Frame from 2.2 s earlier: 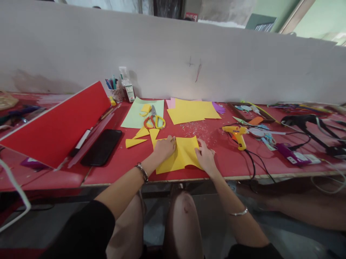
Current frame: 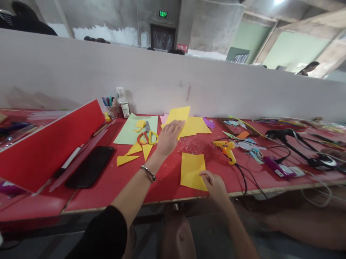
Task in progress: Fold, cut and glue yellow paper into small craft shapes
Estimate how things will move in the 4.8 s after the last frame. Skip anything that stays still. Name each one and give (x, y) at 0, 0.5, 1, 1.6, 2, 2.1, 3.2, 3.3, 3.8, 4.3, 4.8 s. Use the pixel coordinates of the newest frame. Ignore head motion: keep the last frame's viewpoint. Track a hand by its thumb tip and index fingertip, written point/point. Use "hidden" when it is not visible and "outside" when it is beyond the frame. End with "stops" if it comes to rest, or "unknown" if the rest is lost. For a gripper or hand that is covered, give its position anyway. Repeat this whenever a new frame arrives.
yellow paper half-sheet: (177, 119) (166, 142) stops
yellow paper half-sheet: (194, 171) (192, 171) (177, 179) (166, 184) (168, 182) (168, 181) (169, 179) (169, 180) (172, 184) (170, 178) (170, 178)
orange and yellow scissors: (147, 133) (147, 133) (147, 133) (145, 132) (143, 128) (143, 125) (179, 137) stops
left hand: (176, 133)/(184, 123) (178, 164)/(184, 154) (169, 195)/(171, 177) (163, 188)/(165, 173) (162, 189)/(165, 177) (162, 189)/(164, 177) (162, 191)/(165, 172) (158, 186)/(162, 168) (159, 190)/(165, 171) (166, 180)/(169, 167) unknown
right hand: (203, 176)/(199, 177) (201, 175)/(197, 176) (184, 156)/(183, 158) (145, 139)/(147, 137) (141, 130)/(145, 132) (141, 126)/(145, 130) (180, 145)/(177, 145) (178, 154)/(173, 151) (180, 197)/(172, 193) (172, 178)/(174, 182) (170, 173)/(173, 177)

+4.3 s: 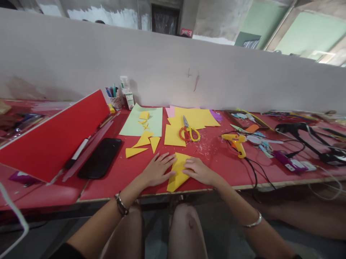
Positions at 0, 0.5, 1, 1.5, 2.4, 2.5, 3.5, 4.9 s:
right hand: (181, 171)/(183, 174) (179, 165)/(181, 169) (181, 163)/(182, 167) (180, 162)/(182, 166) (180, 162)/(182, 166) (180, 162)/(182, 166) (180, 170)/(176, 167) (211, 167)/(204, 164)

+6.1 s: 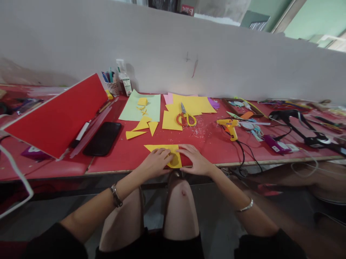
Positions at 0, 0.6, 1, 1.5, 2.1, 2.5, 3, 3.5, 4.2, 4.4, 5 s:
yellow paper half-sheet: (169, 153) (174, 158) (171, 153) (171, 151) (170, 151) (171, 149) (170, 150) (169, 150) (173, 152) (172, 152) (174, 149)
left hand: (171, 169)/(173, 159) (169, 162)/(168, 166) (161, 166)/(163, 162) (164, 159)/(158, 160) (161, 155)/(156, 156) (159, 155)/(165, 148) (158, 171)/(164, 154) (155, 167)/(159, 151) (165, 161)/(162, 162) (164, 158)/(158, 161) (163, 159)/(173, 158)
right hand: (178, 171)/(175, 152) (185, 159)/(173, 157) (180, 162)/(171, 159) (174, 158)/(175, 158) (173, 154)/(176, 154) (173, 153)/(175, 153) (174, 153)/(177, 154) (175, 155)/(176, 152) (179, 158)/(180, 160) (177, 157)/(183, 160) (179, 154)/(178, 152)

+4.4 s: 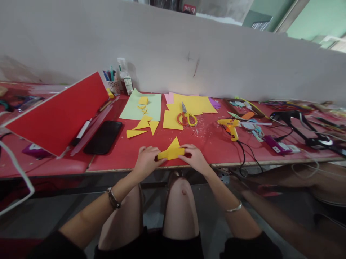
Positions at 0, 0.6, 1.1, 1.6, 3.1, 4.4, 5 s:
yellow paper half-sheet: (172, 151) (174, 148) (174, 149) (173, 148) (171, 150) (187, 147) (184, 148)
left hand: (165, 157)/(159, 160) (163, 159)/(174, 157) (164, 171)/(171, 158) (159, 176)/(166, 157) (158, 175)/(168, 157) (178, 145)/(179, 141) (176, 143)/(178, 139)
right hand: (178, 156)/(183, 160) (180, 154)/(178, 152) (181, 153)/(178, 147) (168, 166)/(165, 160) (175, 154)/(168, 146) (186, 136)/(182, 137) (185, 139)/(182, 138)

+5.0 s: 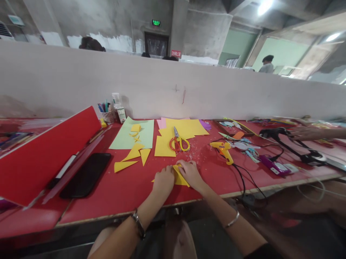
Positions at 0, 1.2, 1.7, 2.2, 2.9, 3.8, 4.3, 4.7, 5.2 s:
yellow paper half-sheet: (178, 177) (177, 178) (178, 178) (179, 178) (173, 177) (173, 177) (168, 176) (186, 181) (186, 173)
small yellow paper strip: hidden (184, 173) (187, 172) (195, 170) (174, 169) (142, 141) (137, 142) stops
left hand: (169, 173)/(171, 168) (171, 174)/(171, 166) (171, 173)/(171, 166) (171, 174)/(171, 166) (169, 164)/(171, 169) (150, 150)/(150, 145) (156, 184)/(162, 166) (156, 209)/(166, 180) (149, 209)/(157, 184)
right hand: (179, 167)/(175, 166) (187, 171)/(182, 161) (186, 178)/(188, 162) (198, 175)/(194, 164) (180, 169)/(186, 151) (190, 177)/(186, 169) (178, 183)/(172, 167) (199, 188)/(190, 183) (197, 186)/(190, 173)

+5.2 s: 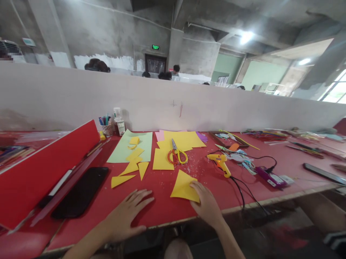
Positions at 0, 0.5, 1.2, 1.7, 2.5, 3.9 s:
yellow paper half-sheet: (185, 187) (184, 185) (184, 181) (185, 180) (183, 178) (185, 191)
left hand: (146, 229)/(155, 200) (144, 237)/(155, 200) (141, 237)/(155, 200) (147, 218)/(155, 200) (145, 208)/(150, 190) unknown
right hand: (196, 201)/(189, 187) (196, 197)/(189, 188) (194, 193)/(188, 184) (195, 193)/(189, 184) (193, 194)/(188, 182) (184, 205)/(185, 190)

